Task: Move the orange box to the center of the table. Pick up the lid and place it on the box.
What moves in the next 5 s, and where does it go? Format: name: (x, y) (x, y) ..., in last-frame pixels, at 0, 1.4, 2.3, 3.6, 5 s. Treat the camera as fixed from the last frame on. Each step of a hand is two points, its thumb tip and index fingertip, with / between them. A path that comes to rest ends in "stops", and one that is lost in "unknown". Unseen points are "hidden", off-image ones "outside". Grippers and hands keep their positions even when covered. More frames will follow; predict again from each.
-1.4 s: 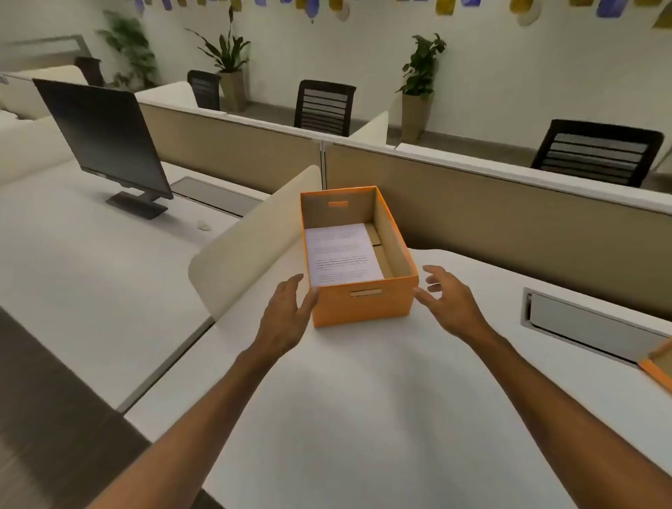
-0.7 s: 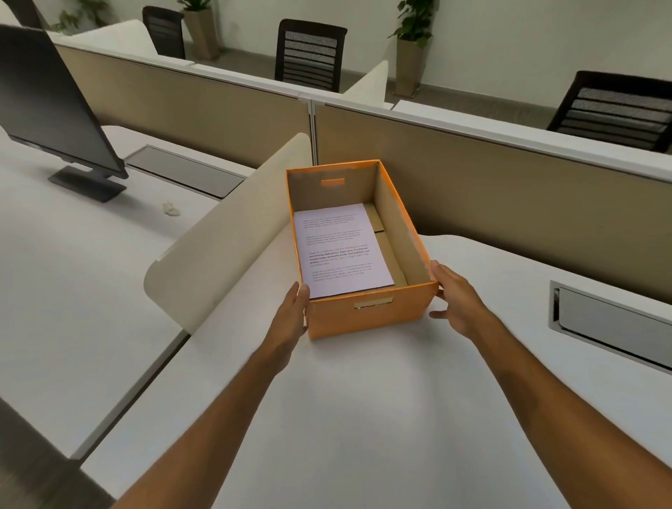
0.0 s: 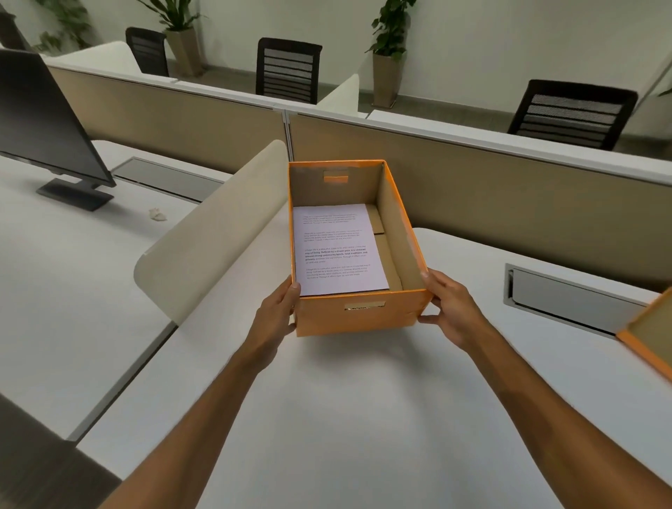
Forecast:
orange cardboard box: (355, 249) (534, 421) (507, 449) (433, 406) (433, 406)
orange box lid: (653, 332) (653, 332) (653, 332) (653, 332) (643, 360)
left hand: (297, 280)/(307, 270) outside outside outside outside
right hand: (423, 273)/(415, 268) outside outside outside outside

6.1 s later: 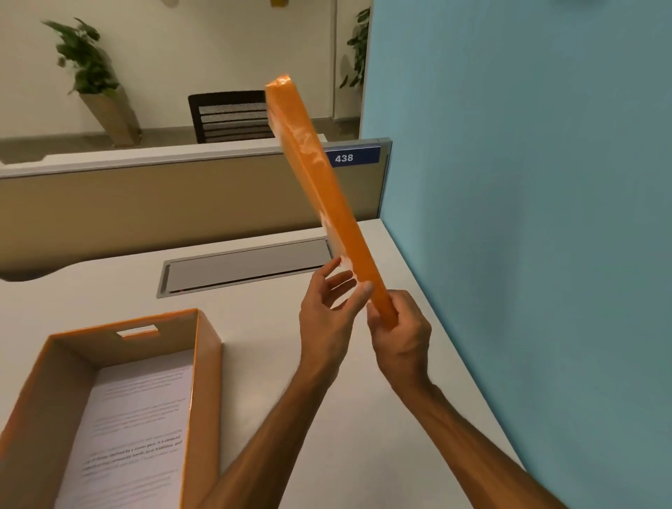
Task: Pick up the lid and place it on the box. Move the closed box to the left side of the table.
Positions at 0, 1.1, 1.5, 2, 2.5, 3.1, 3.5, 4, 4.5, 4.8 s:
orange cardboard box: (118, 420) (118, 420) (118, 420) (118, 420) (118, 420) (118, 420) (118, 420) (118, 420) (118, 420) (195, 424)
orange box lid: (328, 199) (283, 320) (155, 371) (96, 441) (99, 450) (109, 446) (125, 438) (135, 439) (124, 443) (111, 450)
left hand: (369, 280)/(341, 258) (157, 448)/(167, 422) outside outside outside outside outside outside outside outside
right hand: (362, 305)/(374, 296) (383, 405)/(386, 373) (255, 440)/(256, 408) outside/(172, 475) outside/(178, 485) (173, 504)/(200, 450) (143, 412)/(176, 365) (156, 402)/(184, 361) (165, 437)/(197, 398) (139, 500)/(186, 440)

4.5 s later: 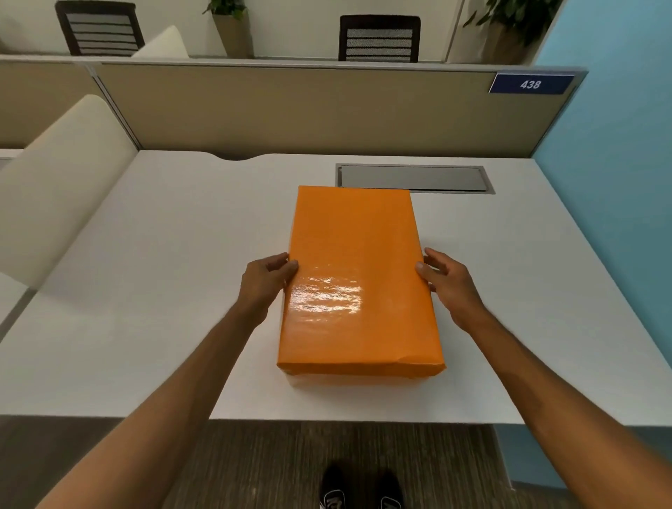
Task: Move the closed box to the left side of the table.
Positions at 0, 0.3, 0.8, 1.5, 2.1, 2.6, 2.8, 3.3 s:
orange cardboard box: (357, 297) (357, 299) (337, 286) (249, 246) (160, 202) (144, 192) (140, 187) (136, 183)
orange box lid: (357, 273) (357, 273) (335, 258) (237, 217) (148, 171) (132, 163) (128, 158) (125, 154)
left hand: (295, 262)/(288, 255) (303, 284)/(290, 272) (277, 275)/(262, 263) (178, 238)/(165, 229) (87, 178)/(87, 174) (80, 168)/(83, 167) (76, 161)/(80, 161) (74, 150)/(71, 150)
right hand: (419, 262)/(427, 249) (416, 291)/(422, 274) (391, 276)/(401, 252) (289, 221)/(305, 203) (184, 182)/(214, 173) (158, 171)/(191, 165) (154, 166)/(189, 162) (169, 160)/(190, 162)

